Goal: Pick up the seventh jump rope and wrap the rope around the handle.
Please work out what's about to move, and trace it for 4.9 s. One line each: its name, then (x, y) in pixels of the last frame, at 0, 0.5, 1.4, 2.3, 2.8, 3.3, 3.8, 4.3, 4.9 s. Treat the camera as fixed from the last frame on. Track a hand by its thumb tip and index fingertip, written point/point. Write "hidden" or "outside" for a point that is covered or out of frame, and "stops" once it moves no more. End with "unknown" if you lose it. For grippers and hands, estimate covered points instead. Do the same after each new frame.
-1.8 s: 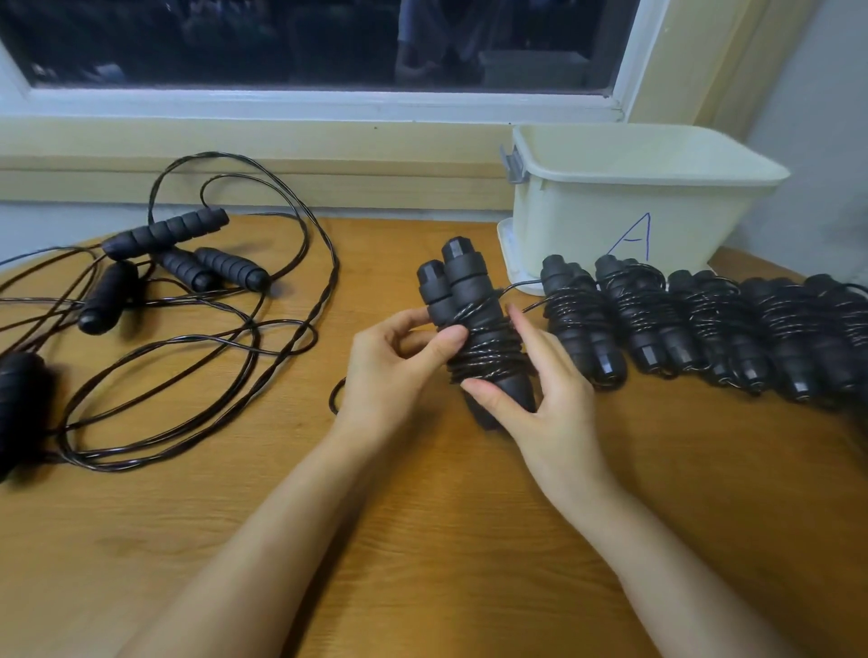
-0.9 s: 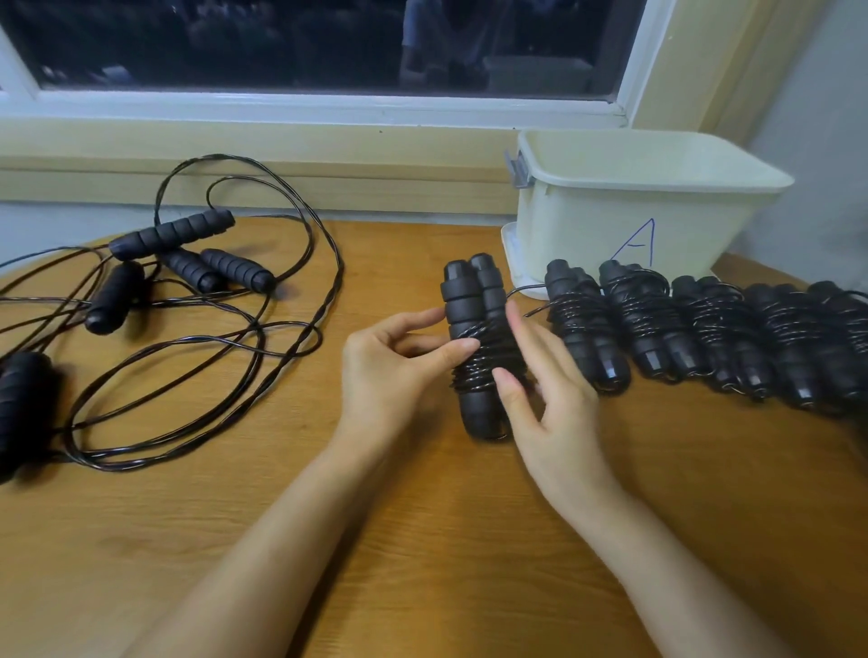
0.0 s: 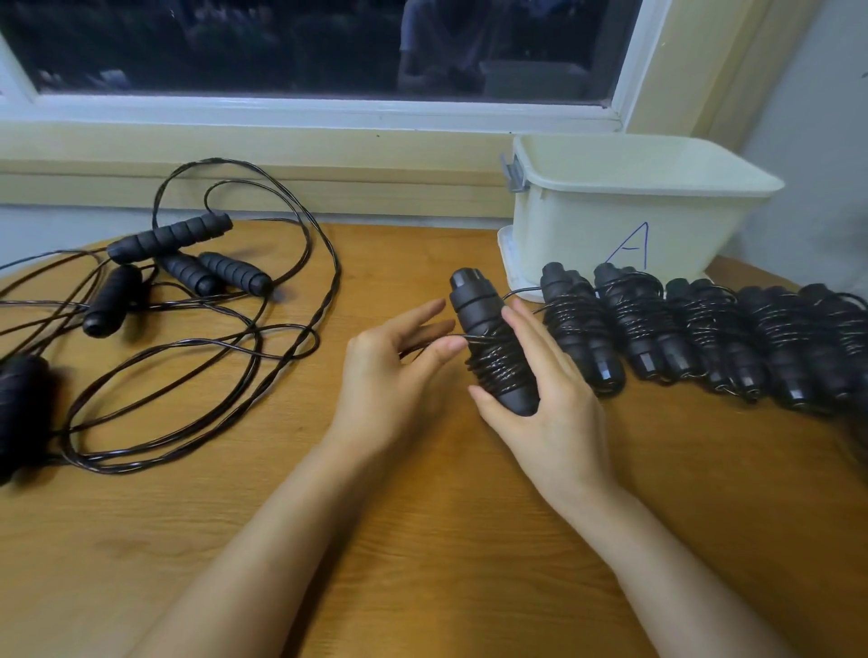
black jump rope with foam handles: (496, 347) (474, 356) (478, 357) (502, 355) (520, 349) (502, 367) (473, 372) (487, 363) (481, 368)
left hand: (464, 342)/(442, 295) (453, 340)/(447, 303) (469, 339)/(458, 323) (472, 324)/(436, 283) (474, 373)/(459, 334) (440, 313)/(435, 351) (423, 307)/(427, 336) (436, 319)/(422, 338) (428, 331)/(433, 335)
right hand: (469, 387)/(506, 306) (458, 395)/(480, 312) (466, 394)/(489, 308) (482, 392)/(504, 311) (491, 380)/(530, 300) (475, 390)/(508, 308) (450, 413)/(479, 316) (465, 395)/(500, 302) (461, 401)/(491, 307)

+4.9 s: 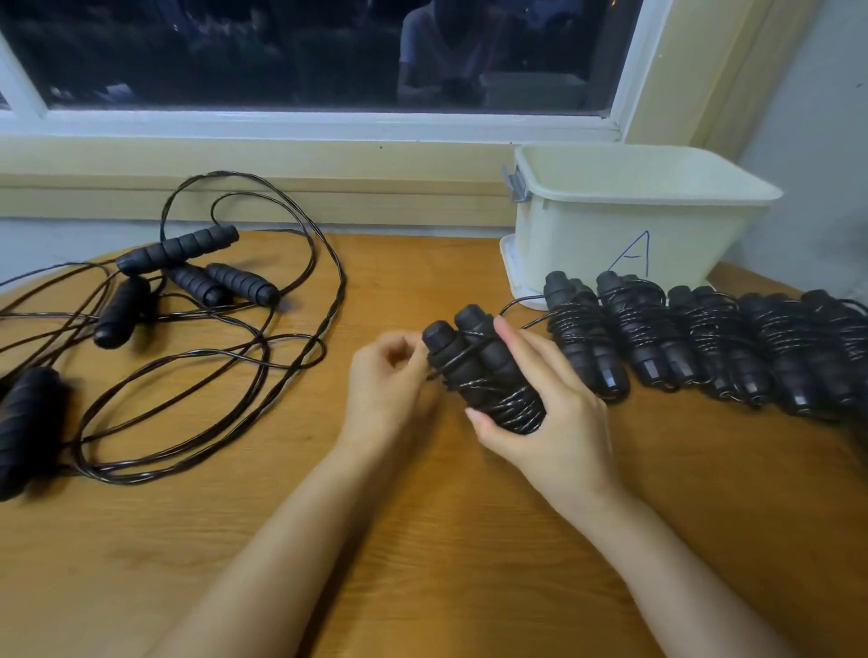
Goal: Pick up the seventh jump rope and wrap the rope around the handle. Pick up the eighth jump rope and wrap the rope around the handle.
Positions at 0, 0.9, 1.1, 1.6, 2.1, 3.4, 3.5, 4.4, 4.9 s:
black jump rope with foam handles: (488, 377) (475, 396) (520, 386) (825, 452) outside hidden hidden hidden (866, 474)
black jump rope with foam handles: (221, 285) (221, 285) (221, 285) (221, 285) (221, 285) (210, 268) (212, 273) (312, 280) (371, 333)
black jump rope with ribbed foam handles: (176, 250) (176, 250) (176, 250) (176, 250) (176, 250) (178, 249) (183, 251) (178, 332) (178, 332)
left hand: (435, 340)/(440, 344) (396, 309)/(448, 309) (419, 330)/(445, 318) (572, 429)/(569, 418) (569, 438)/(571, 427) (173, 280)/(156, 214) (169, 274)/(159, 217) (291, 288)/(276, 255) (348, 362)/(333, 316)
right hand: (469, 410)/(497, 316) (443, 435)/(486, 317) (486, 417)/(512, 323) (761, 461)/(808, 388) (792, 457)/(866, 387) (247, 294)/(246, 253) (249, 299)/(249, 265) (362, 311)/(367, 277) (419, 347)/(423, 314)

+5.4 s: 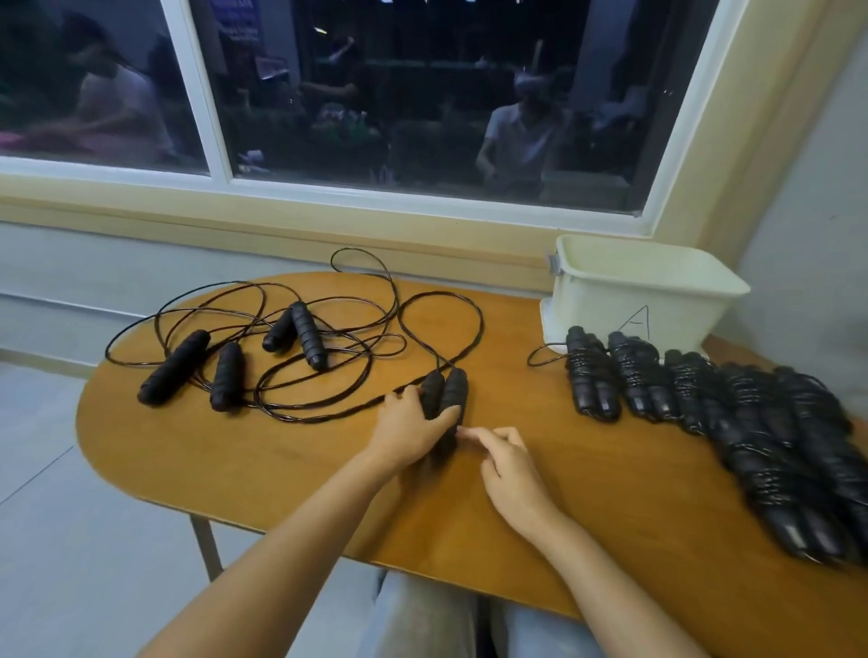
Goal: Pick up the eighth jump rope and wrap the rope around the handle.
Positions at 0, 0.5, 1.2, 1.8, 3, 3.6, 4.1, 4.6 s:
black jump rope with foam handles: (442, 404) (458, 441) (441, 441) (447, 414) (450, 410) (454, 412) stops
left hand: (458, 407)/(419, 389) (429, 468)/(453, 413) (422, 477)/(441, 415) (420, 439)/(436, 401) (462, 441)/(438, 400) (442, 454)/(439, 396) (432, 441)/(428, 382) (436, 441)/(439, 396)
right hand: (485, 454)/(454, 429) (514, 431)/(501, 413) (494, 451)/(489, 429) (531, 436)/(531, 426) (436, 504)/(457, 503) (455, 509)/(456, 494) (506, 468)/(504, 463) (519, 460)/(510, 450)

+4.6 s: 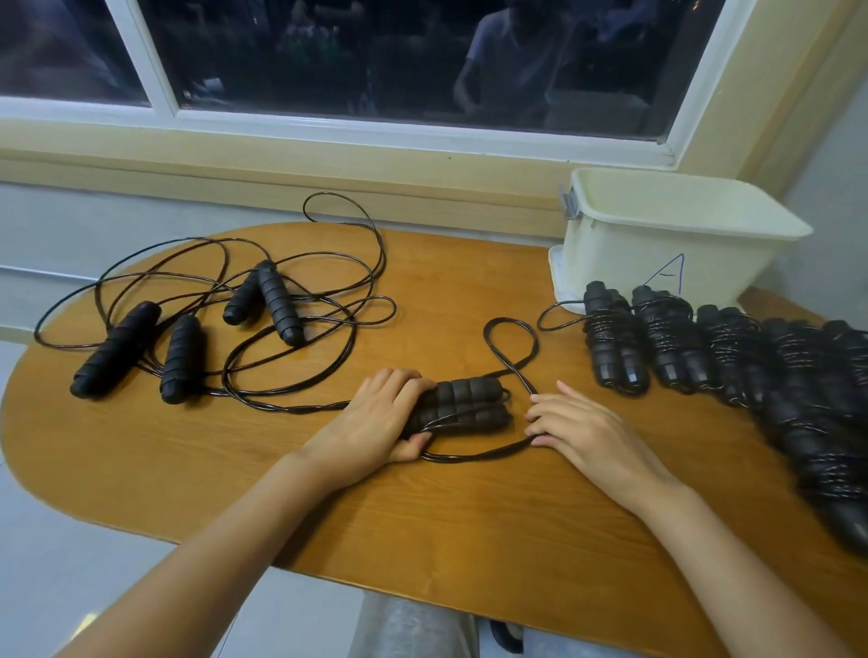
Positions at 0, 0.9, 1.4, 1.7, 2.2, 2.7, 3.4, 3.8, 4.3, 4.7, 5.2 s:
black jump rope with foam handles: (454, 407) (458, 402) (453, 405) (449, 363) (460, 358) (472, 358) (449, 338) (497, 416) (466, 369) (454, 340) (452, 336)
left hand: (437, 432)/(438, 374) (431, 430)/(445, 357) (443, 424)/(439, 370) (439, 374)/(414, 334) (449, 394)/(447, 316) (481, 387)/(465, 328) (463, 367)/(438, 305) (508, 459)/(498, 347) (470, 410)/(429, 321) (483, 383)/(431, 310) (479, 363)/(433, 307)
right hand: (534, 446)/(523, 434) (531, 402)/(533, 419) (457, 348)/(470, 372) (467, 391)/(471, 425) (470, 395)/(474, 359) (471, 402)/(476, 360) (532, 431)/(533, 466) (515, 346)/(537, 375) (486, 356)/(478, 387) (486, 440)/(474, 421) (480, 444)/(487, 427)

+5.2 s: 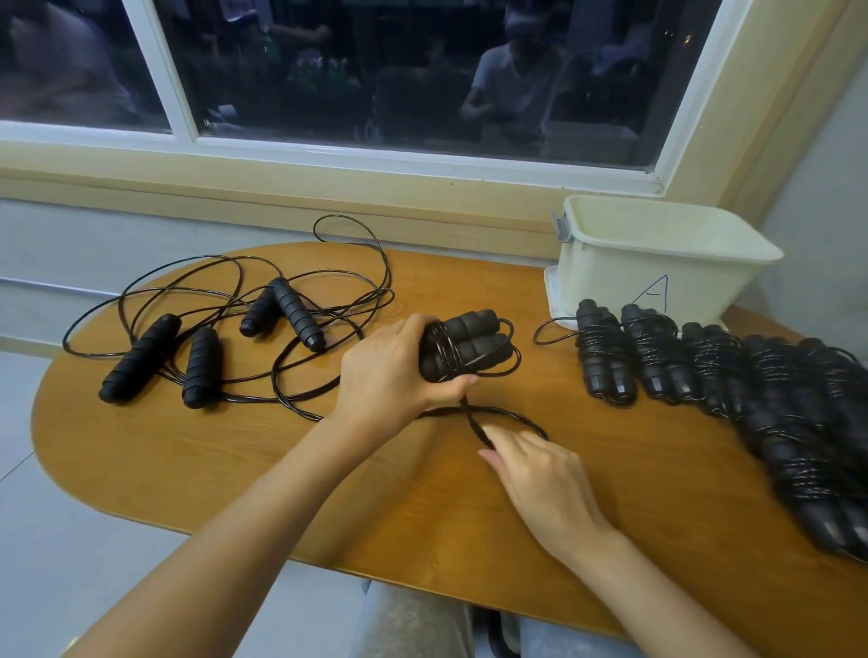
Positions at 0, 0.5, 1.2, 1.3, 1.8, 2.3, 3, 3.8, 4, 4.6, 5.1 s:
black jump rope with foam handles: (453, 347) (434, 321) (480, 418) (480, 410) (446, 346) (459, 355) (456, 385) (520, 325) (524, 322) (538, 321) (526, 340)
left hand: (478, 371)/(436, 320) (454, 340)/(422, 290) (477, 453)/(476, 367) (470, 447)/(461, 367) (478, 386)/(427, 324) (479, 372)/(466, 348) (413, 289)/(444, 348) (490, 368)/(487, 327) (497, 363)/(491, 325) (512, 343)/(513, 313) (515, 358)/(503, 329)
right hand: (478, 446)/(485, 431) (539, 423)/(535, 435) (501, 312)/(520, 341) (484, 319)/(496, 346) (481, 392)/(474, 429) (467, 392)/(460, 384) (480, 408)/(480, 351) (530, 346)/(550, 295) (530, 344)/(560, 287) (546, 328)/(562, 289) (542, 351)/(550, 304)

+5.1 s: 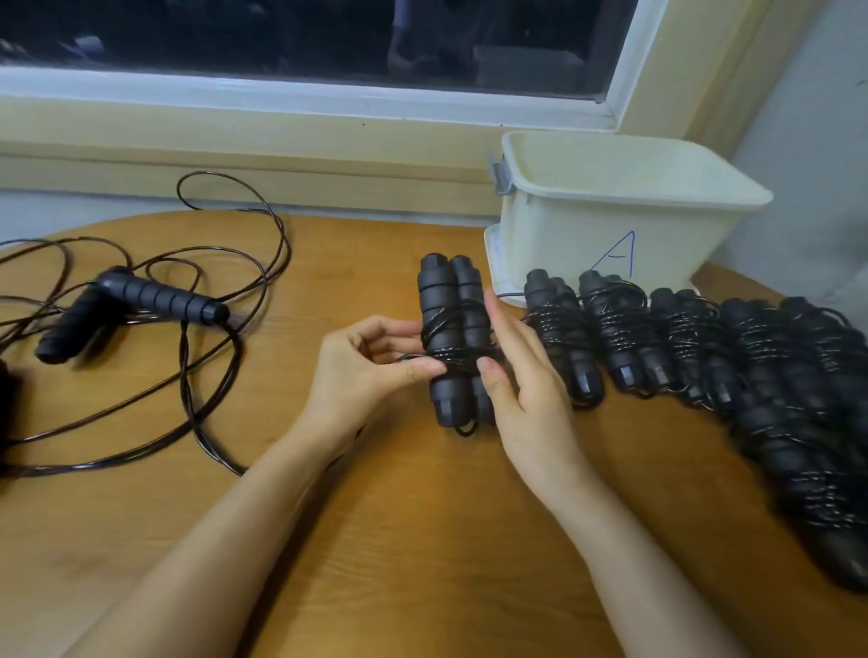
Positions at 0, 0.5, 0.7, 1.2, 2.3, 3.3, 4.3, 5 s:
black jump rope with foam handles: (457, 342) (465, 361) (476, 367) (478, 358) (460, 357) (455, 368) (475, 362) (456, 362)
left hand: (442, 373)/(425, 327) (426, 381)/(446, 335) (434, 390)/(457, 345) (435, 370)/(448, 326) (443, 360)/(439, 321) (441, 366)/(425, 326) (444, 380)/(443, 325) (430, 353)/(437, 317)
right hand: (481, 354)/(487, 286) (458, 375)/(484, 304) (431, 423)/(494, 298) (437, 401)/(496, 303) (451, 384)/(477, 305) (462, 374)/(457, 320) (451, 395)/(487, 324) (453, 385)/(466, 321)

